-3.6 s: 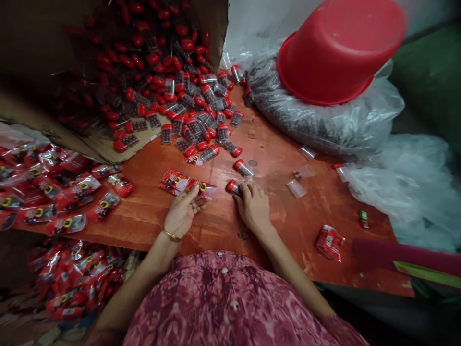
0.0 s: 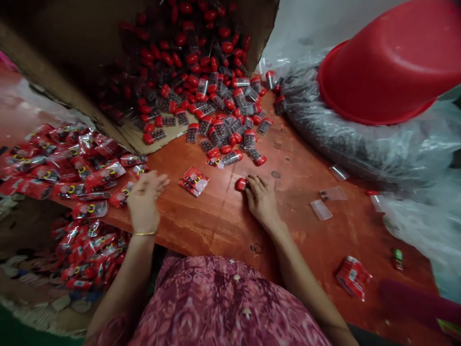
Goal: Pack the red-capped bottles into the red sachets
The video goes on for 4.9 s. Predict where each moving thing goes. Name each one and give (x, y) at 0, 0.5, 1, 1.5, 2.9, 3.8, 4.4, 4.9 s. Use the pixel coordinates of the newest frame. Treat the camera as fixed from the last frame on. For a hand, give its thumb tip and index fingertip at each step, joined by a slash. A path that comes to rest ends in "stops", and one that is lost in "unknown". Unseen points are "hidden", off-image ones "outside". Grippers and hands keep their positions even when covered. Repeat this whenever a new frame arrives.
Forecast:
red-capped bottle: (244, 185) (238, 188) hidden hidden (251, 194) (245, 209) (244, 202) (236, 196)
red sachet: hidden (197, 180) (224, 180) (240, 169) (218, 186) (222, 189) (223, 185) (218, 184)
left hand: (151, 175)/(157, 172) (196, 179)/(197, 175) (218, 188)/(216, 191) (213, 178)/(208, 170) (217, 182)/(213, 187) (223, 181)/(218, 189) (234, 194)/(230, 192) (232, 189)/(232, 195)
right hand: (247, 187)/(244, 178) (237, 190)/(234, 185) (231, 182)/(234, 198) (251, 173)/(248, 189) (250, 198)/(251, 198) (247, 211)/(248, 208) (245, 204)/(244, 201) (237, 199)/(233, 197)

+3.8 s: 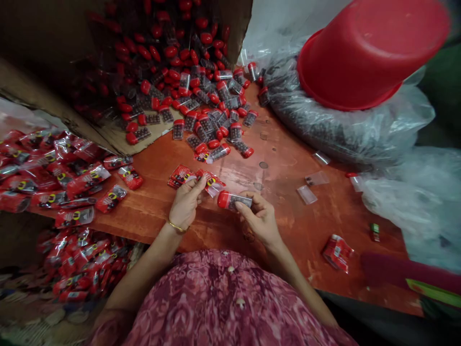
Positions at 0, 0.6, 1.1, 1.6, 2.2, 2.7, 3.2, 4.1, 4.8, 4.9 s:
red-capped bottle: (234, 201) (233, 195) (225, 190) hidden hidden hidden hidden hidden hidden hidden
red sachet: (211, 184) (211, 180) (207, 179) (164, 184) (101, 186) stops
red-capped bottle: (243, 148) (243, 148) (243, 148) (243, 148) (249, 184) (254, 181) (254, 181) (251, 177) (248, 201) (245, 201)
red sachet: hidden hidden hidden hidden (207, 179) (220, 172) (221, 183) (217, 182) (225, 189) (224, 187)
left hand: (210, 176)/(207, 184) (223, 187)/(219, 187) (221, 182)/(222, 189) (167, 179)/(177, 181) (211, 185)/(209, 175) (221, 172)/(219, 165) (226, 183)/(224, 183) (219, 177)/(212, 181) (226, 184)/(224, 185) (228, 185)/(225, 183)
right hand: (236, 203)/(238, 200) (234, 196)/(233, 194) (226, 193)/(223, 191) (206, 171)/(213, 173) (260, 186)/(250, 180) (222, 185)/(219, 182) (230, 185)/(228, 196) (247, 178)/(253, 178) (242, 204)/(239, 201) (240, 203)/(238, 201)

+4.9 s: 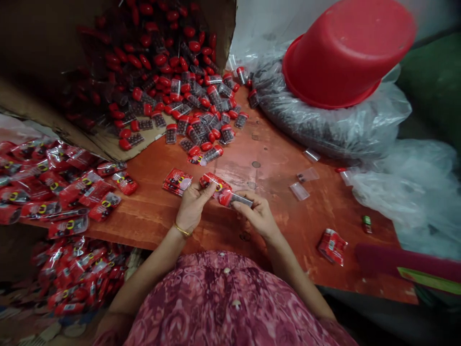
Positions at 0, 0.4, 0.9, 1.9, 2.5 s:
red-capped bottle: (237, 200) (233, 195) (225, 194) hidden hidden
red sachet: (216, 187) (213, 181) (206, 180) (87, 192) (94, 201)
red-capped bottle: (212, 154) (212, 154) (212, 154) hidden (228, 179)
red-capped bottle: (189, 147) (189, 147) (189, 147) hidden (215, 167)
left hand: (220, 185)/(218, 184) (225, 188)/(220, 186) (221, 185)/(219, 185) (86, 192)/(104, 185) (184, 181)/(183, 177)
right hand: (233, 203)/(231, 201) (229, 197)/(227, 198) (221, 196)/(219, 197) (188, 150)/(191, 140) (234, 182)/(231, 173)

